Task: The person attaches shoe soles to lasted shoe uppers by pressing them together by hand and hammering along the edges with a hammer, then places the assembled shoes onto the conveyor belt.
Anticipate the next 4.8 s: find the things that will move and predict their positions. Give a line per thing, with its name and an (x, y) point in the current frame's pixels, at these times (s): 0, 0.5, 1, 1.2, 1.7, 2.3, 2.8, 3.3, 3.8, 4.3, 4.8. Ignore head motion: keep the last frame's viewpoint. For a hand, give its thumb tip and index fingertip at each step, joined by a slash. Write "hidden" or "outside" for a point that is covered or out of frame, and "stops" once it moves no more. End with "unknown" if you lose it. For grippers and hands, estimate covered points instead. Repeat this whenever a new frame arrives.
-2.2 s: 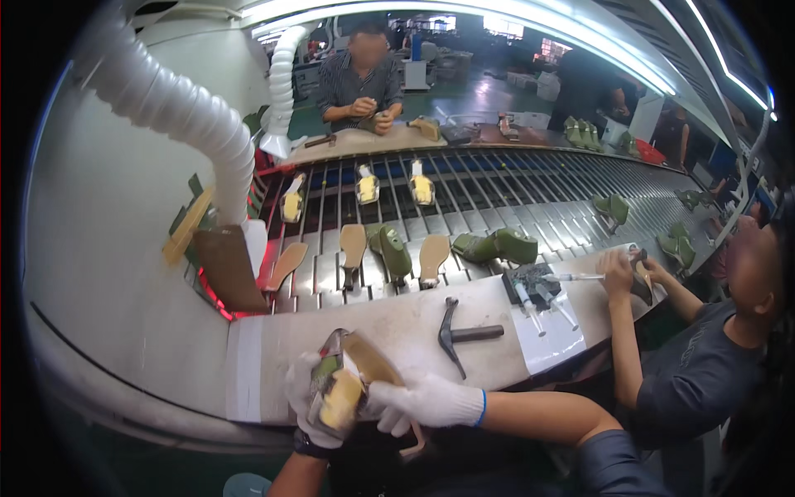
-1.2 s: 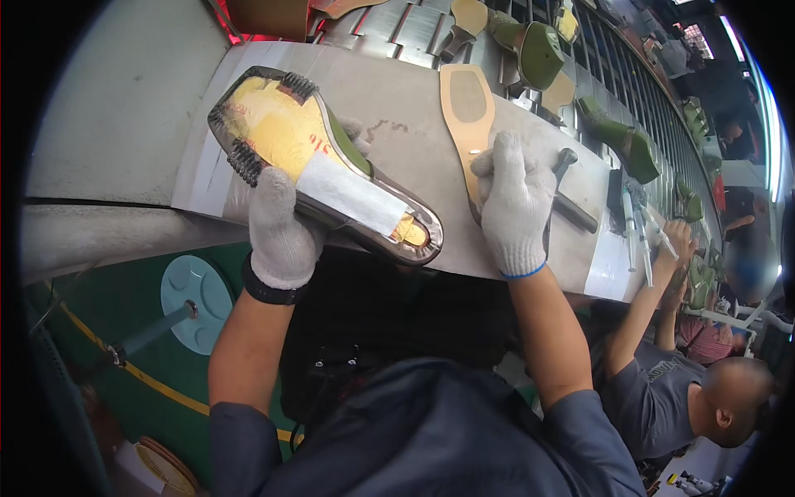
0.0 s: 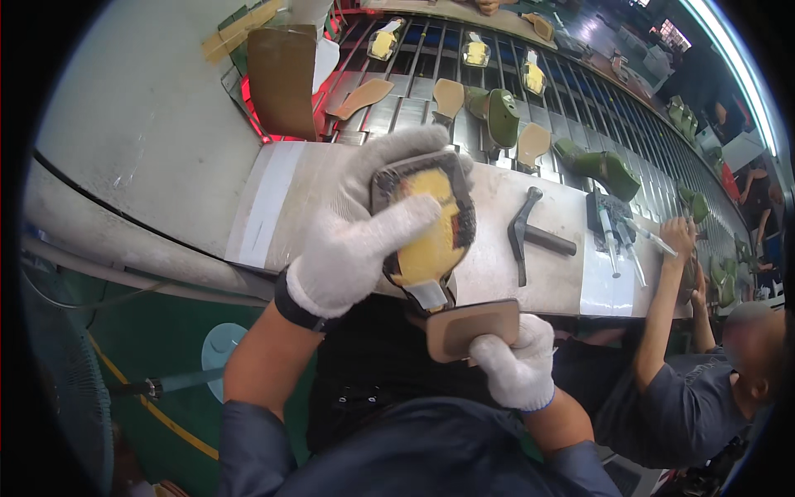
green lasted shoe upper with silver straps: (425, 226) (434, 252) (438, 263) (440, 266) (436, 273) (448, 254) (479, 223) (447, 283) (399, 277) (420, 237) (428, 233)
tan sole with heel: (472, 331) (458, 297) (456, 304) (456, 304) (478, 298) (504, 257) (514, 252) (456, 332) (374, 332) (387, 289) (409, 288)
left hand: (427, 198)/(429, 130) (463, 345)/(459, 195) (473, 388)/(476, 220) (476, 331)/(471, 223) (485, 348)/(495, 215) (466, 154)/(506, 154) (480, 238)/(505, 161) (434, 296)/(421, 261) (346, 255)/(345, 234) (363, 273)/(355, 239) (392, 288)/(387, 260)
right hand: (470, 333)/(454, 321) (453, 308)/(429, 302) (453, 320)/(431, 310) (452, 323)/(430, 313) (474, 309)/(448, 298) (514, 231)/(483, 222) (520, 239)/(494, 234) (454, 345)/(457, 335) (390, 354)/(401, 335) (416, 298)/(430, 293) (437, 290)/(434, 276)

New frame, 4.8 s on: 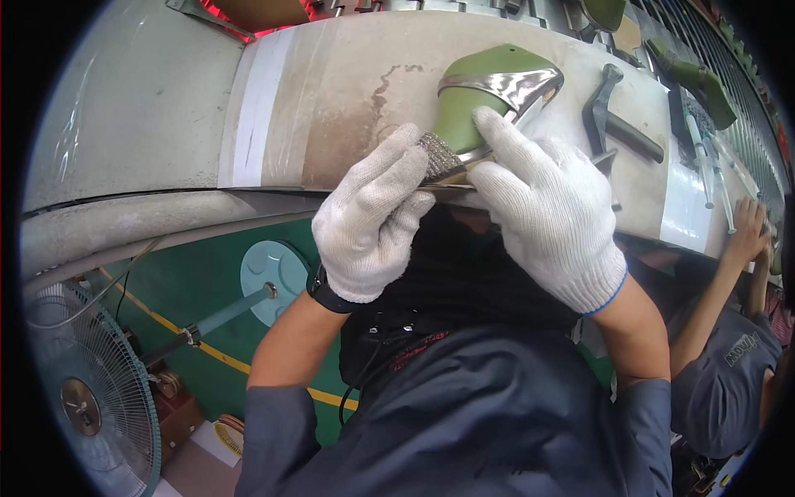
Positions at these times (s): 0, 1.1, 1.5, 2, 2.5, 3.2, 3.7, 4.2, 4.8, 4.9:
green lasted shoe upper with silver straps: (482, 109) (498, 93) (470, 122) (478, 154) (477, 148) (489, 140) (517, 153) stops
tan sole with heel: (457, 189) (480, 173) (502, 173) (517, 184) (498, 184) (504, 159) (551, 172) (562, 166) stops
left hand: (432, 189)/(422, 149) (459, 164)/(458, 146) (547, 58)/(527, 18) (474, 28)/(522, 67) (444, 11)/(523, 76) (511, 19)/(522, 37) (558, 32)/(563, 28) (568, 50)/(573, 41) (561, 67)/(576, 31) (565, 68)/(577, 31)
right hand: (497, 192)/(492, 172) (498, 184)/(508, 160) (607, 133)/(605, 103) (522, 166)/(524, 117) (512, 159)/(507, 96) (606, 76)/(595, 39) (562, 69)/(575, 61) (551, 93)/(554, 76) (548, 110)/(554, 84) (549, 111)/(558, 87)

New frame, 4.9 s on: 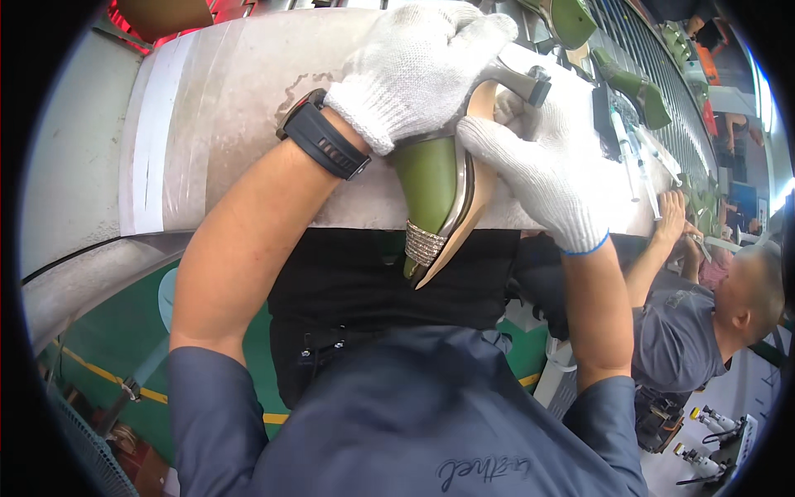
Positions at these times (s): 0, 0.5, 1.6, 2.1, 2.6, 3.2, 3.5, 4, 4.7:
green lasted shoe upper with silver straps: (431, 168) (383, 125) (392, 135) (390, 123) (444, 120) (451, 119) (454, 116) (447, 110) (451, 120)
tan sole with heel: (479, 180) (408, 136) (400, 193) (403, 195) (471, 139) (480, 125) (481, 121) (481, 128) (476, 129)
black cobbler's hammer: (550, 127) (550, 127) (550, 127) (539, 125) (531, 124) (611, 68) (596, 54) (593, 66) (561, 130)
left hand: (484, 70)/(505, 30) (357, 160)/(317, 74) (391, 207)/(390, 144) (418, 207)/(402, 140) (444, 158)/(450, 66) (442, 159)/(469, 57) (441, 159)/(487, 67) (438, 166)/(492, 100) (442, 157)/(466, 54)
right hand: (463, 121)/(472, 89) (433, 159)/(441, 91) (438, 164)/(415, 102) (422, 161)/(423, 80) (544, 140)/(537, 99) (580, 55)/(552, 45) (547, 49)/(530, 41) (540, 81)/(525, 54) (518, 135)/(500, 113)

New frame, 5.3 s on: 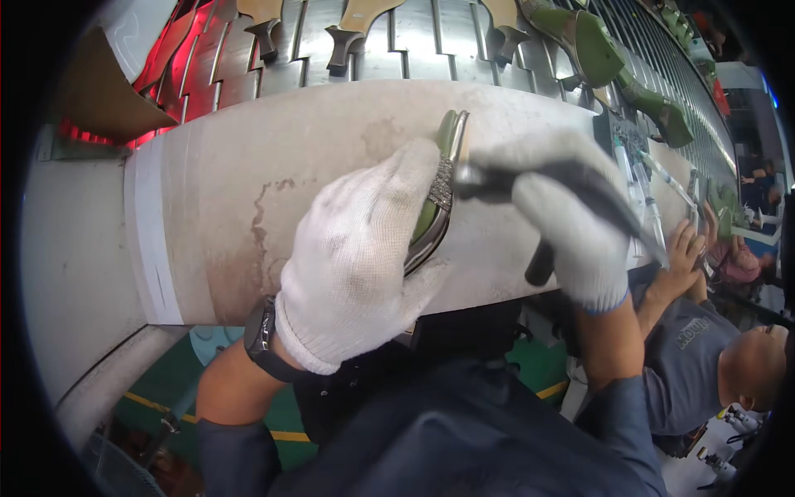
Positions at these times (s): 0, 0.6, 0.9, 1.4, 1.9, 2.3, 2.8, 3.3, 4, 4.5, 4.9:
green lasted shoe upper with silver straps: (426, 224) (418, 222) (408, 227) (421, 226) (424, 207) (426, 203) (393, 217) (528, 315) (345, 258) (350, 255) (351, 245)
tan sole with heel: (448, 230) (446, 240) (423, 256) (436, 260) (451, 225) (452, 205) (465, 217) (558, 306) (406, 266) (410, 259) (403, 240)
black cobbler's hammer: (559, 186) (478, 344) (465, 362) (482, 350) (591, 283) (594, 136) (570, 193) (680, 480) (514, 344) (499, 422) (521, 371)
left hand: (424, 253)/(431, 140) (413, 295)/(402, 172) (403, 293)/(388, 175) (413, 298)/(398, 178) (437, 244)/(414, 122) (443, 224)/(428, 119) (479, 266)/outside (566, 315)/(654, 187) (436, 308)/(399, 288) (431, 314)/(407, 301) (418, 318)/(410, 314)
right hand: (514, 183)/(493, 155) (437, 317)/(451, 282) (411, 359)/(412, 320) (434, 333)/(432, 305) (543, 261)/(534, 221) (533, 104)/(507, 105) (540, 151)/(517, 146) (589, 496)/(652, 400) (475, 333)/(466, 305) (455, 415)/(457, 394) (467, 373)/(470, 342)

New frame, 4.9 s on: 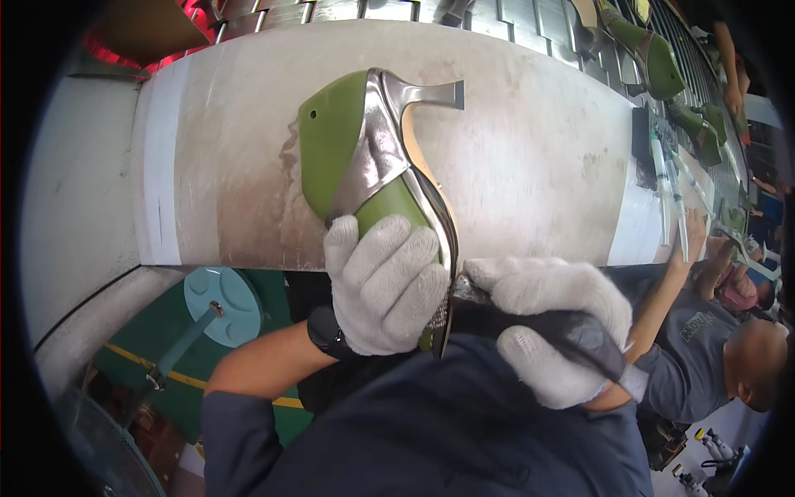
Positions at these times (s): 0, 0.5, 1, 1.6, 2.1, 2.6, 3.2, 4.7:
green lasted shoe upper with silver straps: (379, 186) (381, 179) (380, 173) (382, 180) (392, 186) (401, 182) (392, 181) outside
tan sole with heel: (436, 186) (427, 159) (427, 160) (436, 186) (462, 205) (464, 197) (375, 266) outside
black cobbler's hammer: (562, 331) (549, 171) (552, 134) (543, 100) (586, 216) (591, 261) (594, 159) (594, 159)
tan sole with heel: (455, 10) (455, 10) (455, 10) (455, 10) (455, 10) (455, 10) (455, 10) outside
left hand: (440, 274)/(438, 265) (449, 278)/(454, 285) (468, 289)/(471, 290) (459, 275)/(465, 273) (463, 272)/(457, 259) (477, 266)/(466, 252) (165, 222)/(266, 93) (400, 209)/(394, 166)
right hand: (498, 332)/(508, 296) (496, 204)/(476, 170) (506, 190)/(467, 163) (476, 148)/(456, 128) (540, 223)/(512, 203) (531, 256)/(523, 222) (569, 190)/(461, 149) outside

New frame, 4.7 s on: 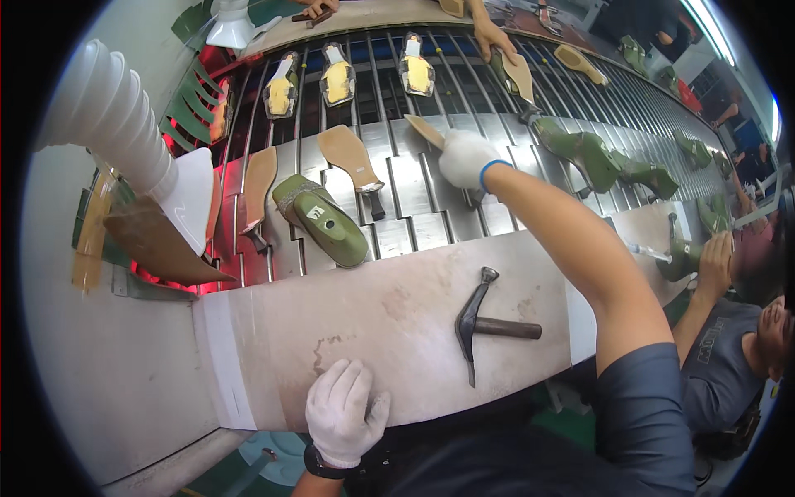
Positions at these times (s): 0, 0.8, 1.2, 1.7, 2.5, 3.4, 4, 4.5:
tan sole with heel: (430, 133) (415, 70) (426, 272) (434, 305) (421, 302) (467, 383) (426, 442) (422, 452)
green lasted shoe upper with silver straps: (416, 70) (426, 80) (370, 341) (283, 381) (296, 398) (339, 408) outside outside
left hand: (381, 390)/(367, 369) (379, 395)/(363, 379) (366, 398)/(328, 390) (272, 387)/(262, 354) (297, 413)/(278, 369) (348, 444)/(325, 355) outside/(350, 451) outside/(383, 473)
right hand: (447, 158)/(452, 153) (421, 89)/(437, 65) (417, 352)/(411, 301) (440, 298)/(425, 298) (419, 350)/(424, 370) (464, 422)/(452, 408) outside/(391, 489) outside/(394, 490)

